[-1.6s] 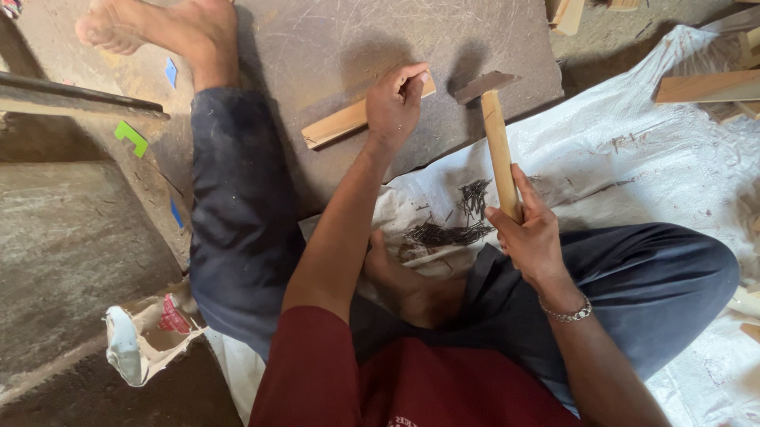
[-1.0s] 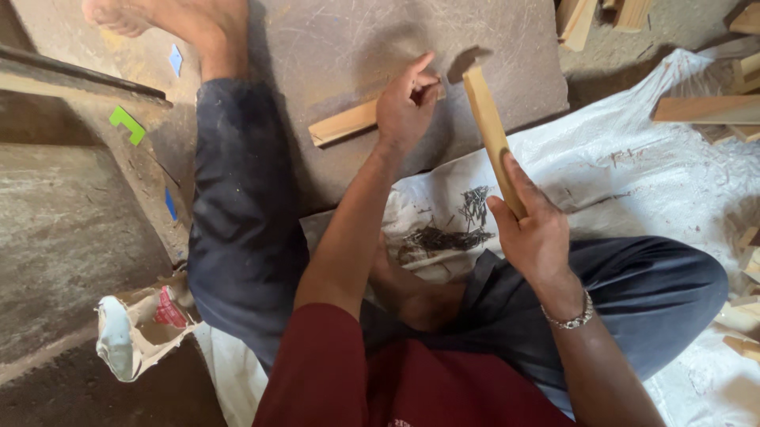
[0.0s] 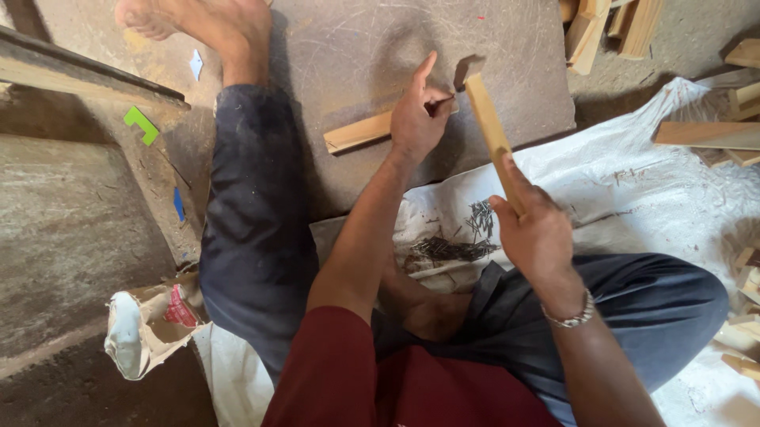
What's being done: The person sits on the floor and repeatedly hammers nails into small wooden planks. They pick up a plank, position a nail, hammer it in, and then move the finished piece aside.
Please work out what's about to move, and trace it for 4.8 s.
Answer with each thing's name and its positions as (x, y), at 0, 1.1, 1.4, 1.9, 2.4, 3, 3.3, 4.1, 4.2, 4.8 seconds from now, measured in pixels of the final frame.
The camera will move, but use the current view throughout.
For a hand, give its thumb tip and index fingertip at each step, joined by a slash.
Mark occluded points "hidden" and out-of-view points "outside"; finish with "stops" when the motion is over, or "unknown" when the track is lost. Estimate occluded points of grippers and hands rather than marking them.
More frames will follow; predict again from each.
wooden-handled hammer: (493, 133) (494, 140) (528, 174) (537, 179) (545, 128) (514, 172) (519, 175) (509, 149) (499, 146) (499, 174)
small wooden plank: (387, 126) (392, 130) (409, 127) outside outside outside outside hidden hidden hidden
small wooden plank: hidden hidden hidden hidden outside (671, 29) (533, 111) (403, 128) stops
left hand: (452, 103)/(429, 52) (438, 108)/(422, 58) (416, 133)/(415, 97) (691, 106)/(699, 83) (661, 86)/(634, 57) (627, 59)/(625, 83) (470, 148)/(479, 158) (444, 233)/(445, 217) (458, 267)/(462, 247) (460, 255)/(464, 248)
right hand: (490, 201)/(507, 156) (498, 212)/(511, 171) (507, 231)/(534, 192) (520, 218)/(538, 184) (520, 216)/(521, 180) (504, 207)/(516, 171) (504, 219)/(521, 182) (492, 211)/(523, 168) (484, 206)/(513, 163) (488, 231)/(515, 192)

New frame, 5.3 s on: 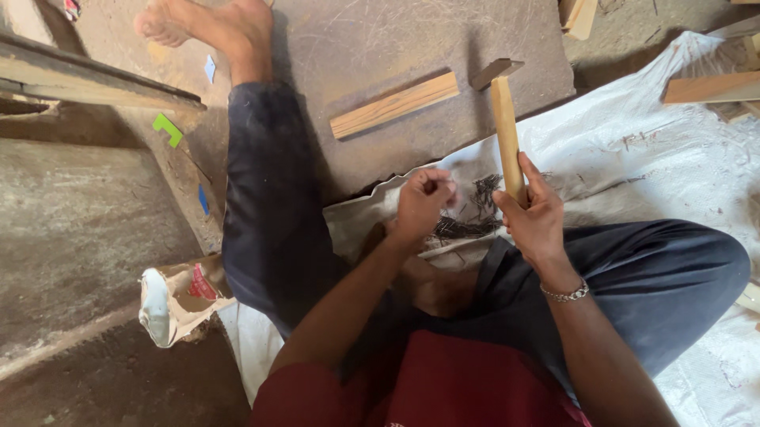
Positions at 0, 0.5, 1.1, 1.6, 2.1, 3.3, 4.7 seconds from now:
wooden-handled hammer: (507, 136) (509, 140) (517, 151) (514, 151) (512, 147) (517, 73) (516, 165)
small wooden plank: (394, 104) (394, 104) (396, 106) (394, 109) (389, 108) (386, 110) (380, 131)
small dark nail: (445, 181) (445, 142) (447, 81) (447, 83) (448, 86) (444, 83) hidden
left hand: (452, 185)/(449, 177) (449, 148)/(450, 133) (447, 81)/(450, 68) (448, 85)/(451, 73) (451, 86)/(454, 71) (439, 93)/(419, 49) (350, 133)/(314, 134)
right hand: (496, 194)/(523, 155) (496, 197)/(522, 156) (505, 193)/(526, 159) (519, 174)/(514, 150) (503, 182)/(527, 148) (503, 157)/(528, 118) (501, 196)/(529, 156)

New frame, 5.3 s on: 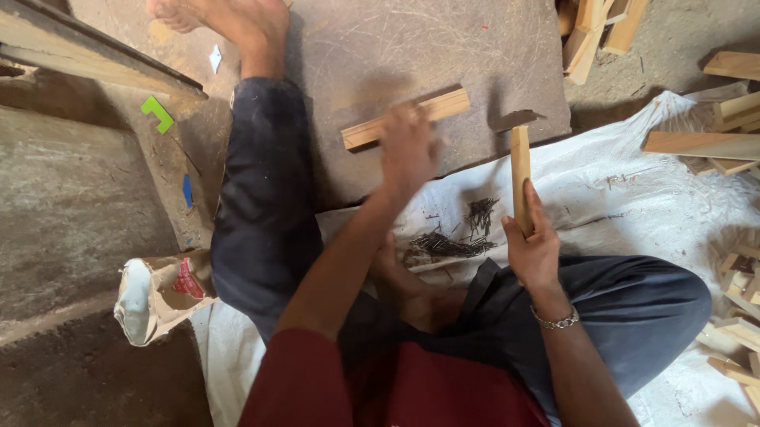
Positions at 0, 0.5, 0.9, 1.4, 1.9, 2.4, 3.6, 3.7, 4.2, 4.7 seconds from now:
wooden-handled hammer: (521, 178) (494, 146) (515, 181) (521, 180) (519, 180) (519, 176) (488, 126) (514, 116) (505, 158) (519, 190)
small wooden plank: (405, 119) (405, 119) (405, 119) (405, 119) (399, 125) (398, 122) (392, 124) (395, 125) (395, 126) (440, 94)
left hand: (437, 139)/(425, 113) (458, 252)/(467, 245) (470, 225)/(468, 220) (451, 155)/(448, 147) (452, 94)/(447, 98) (452, 96)/(443, 101) (453, 102)/(440, 71) (447, 104)/(436, 67) (442, 104)/(435, 65) (419, 126)/(422, 101)
right hand: (504, 215)/(531, 178) (484, 190)/(507, 147) (503, 221)/(530, 183) (505, 218)/(532, 178) (504, 218)/(532, 178) (506, 220)/(533, 182) (486, 180)/(502, 143) (498, 179)/(526, 142) (493, 204)/(519, 169) (509, 219)/(528, 185)

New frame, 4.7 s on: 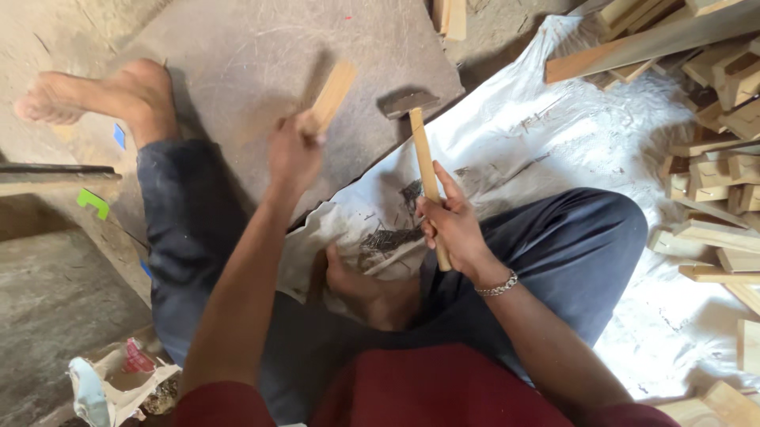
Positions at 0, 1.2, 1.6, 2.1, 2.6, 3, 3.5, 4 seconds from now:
wooden-handled hammer: (425, 172) (437, 166) (448, 174) (391, 155) (410, 175) (422, 169) (423, 170) (427, 173)
small two-toned wooden plank: hidden (404, 3) (333, 143) (314, 145) stops
small dark nail: hidden hidden hidden hidden hidden (383, 216) (354, 150) (353, 110)
left hand: (319, 140)/(313, 116) (396, 46)/(393, 48) (281, 183)/(272, 157) (389, 258)/(401, 238) (395, 245)/(404, 239) (383, 213)/(386, 211) (355, 152)/(358, 144) (353, 108)/(351, 98)
right hand: (421, 203)/(435, 164) (433, 193)/(443, 159) (436, 202)/(458, 165) (399, 209)/(405, 164) (415, 220)/(422, 177) (419, 213)/(435, 169) stops

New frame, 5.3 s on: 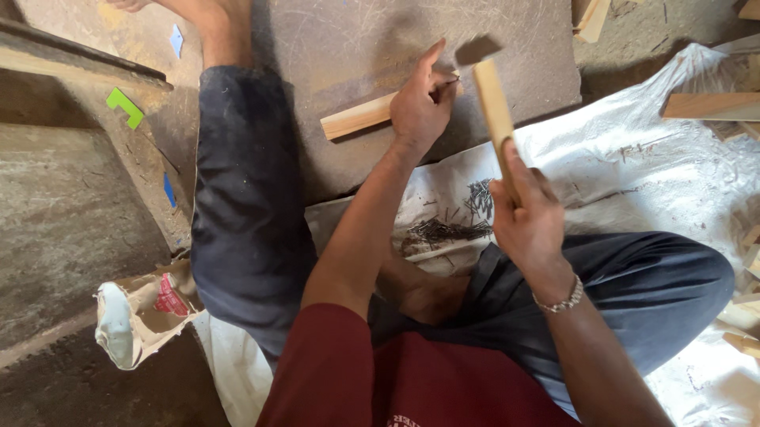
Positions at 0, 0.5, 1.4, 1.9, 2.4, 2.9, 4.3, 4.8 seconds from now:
wooden-handled hammer: (498, 121) (495, 128) (528, 168) (528, 164) (505, 139) (502, 163) (506, 160) (501, 141)
small two-toned wooden plank: (388, 110) (392, 112) (394, 117) (412, 107) (390, 126) (390, 126) (387, 113) (378, 115)
left hand: (457, 85)/(439, 41) (442, 96)/(428, 41) (443, 99)/(443, 62) (353, 103)/(339, 99) (468, 249)/(470, 236) (473, 241)/(478, 236) (447, 81)/(450, 72) (447, 89)/(445, 62)
right hand: (491, 180)/(511, 138) (493, 186)/(506, 148) (510, 213)/(542, 173) (505, 210)/(540, 170) (493, 197)/(520, 152) (490, 209)/(521, 167) (492, 211)/(522, 167) (491, 198)/(515, 154)

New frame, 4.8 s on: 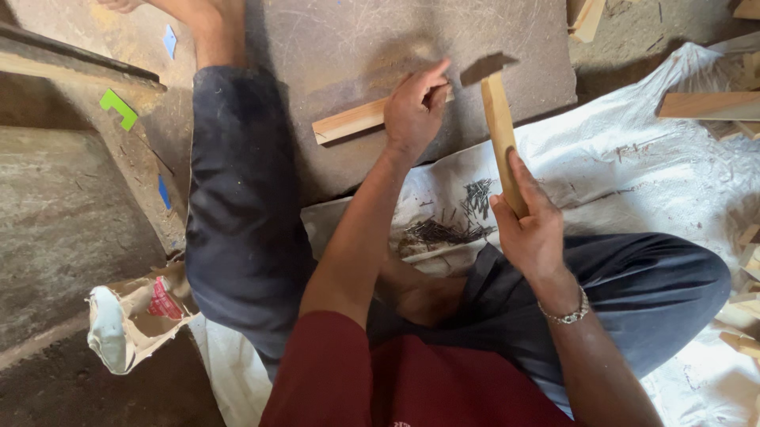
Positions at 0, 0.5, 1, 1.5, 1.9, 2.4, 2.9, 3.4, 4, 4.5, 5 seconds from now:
wooden-handled hammer: (502, 140) (504, 108) (487, 119) (510, 167) (546, 180) (538, 183) (534, 161) (539, 165) (524, 136) (500, 166) (514, 170)
small two-toned wooden plank: (380, 114) (379, 117) (384, 115) (384, 125) (533, 58) outside outside hidden hidden hidden hidden
small orange-brown wooden plank: hidden hidden hidden hidden hidden hidden outside (455, 74) (393, 107) stops
left hand: (448, 88)/(446, 61) (446, 91)/(423, 36) (436, 93)/(420, 45) (419, 93)/(414, 64) (477, 91)/(478, 63) outside outside/(591, 5) (391, 100)/(392, 101) (449, 241)/(451, 216) (455, 247)/(464, 240) (466, 214)/(468, 215)
right hand: (492, 197)/(517, 153) (497, 186)/(519, 140) (485, 188)/(501, 146) (495, 214)/(523, 168) (532, 210)/(552, 166) (522, 204)/(534, 159) (523, 199)/(535, 156) (521, 199)/(549, 155) (502, 192)/(533, 145) (490, 217)/(517, 171) (500, 219)/(529, 171)

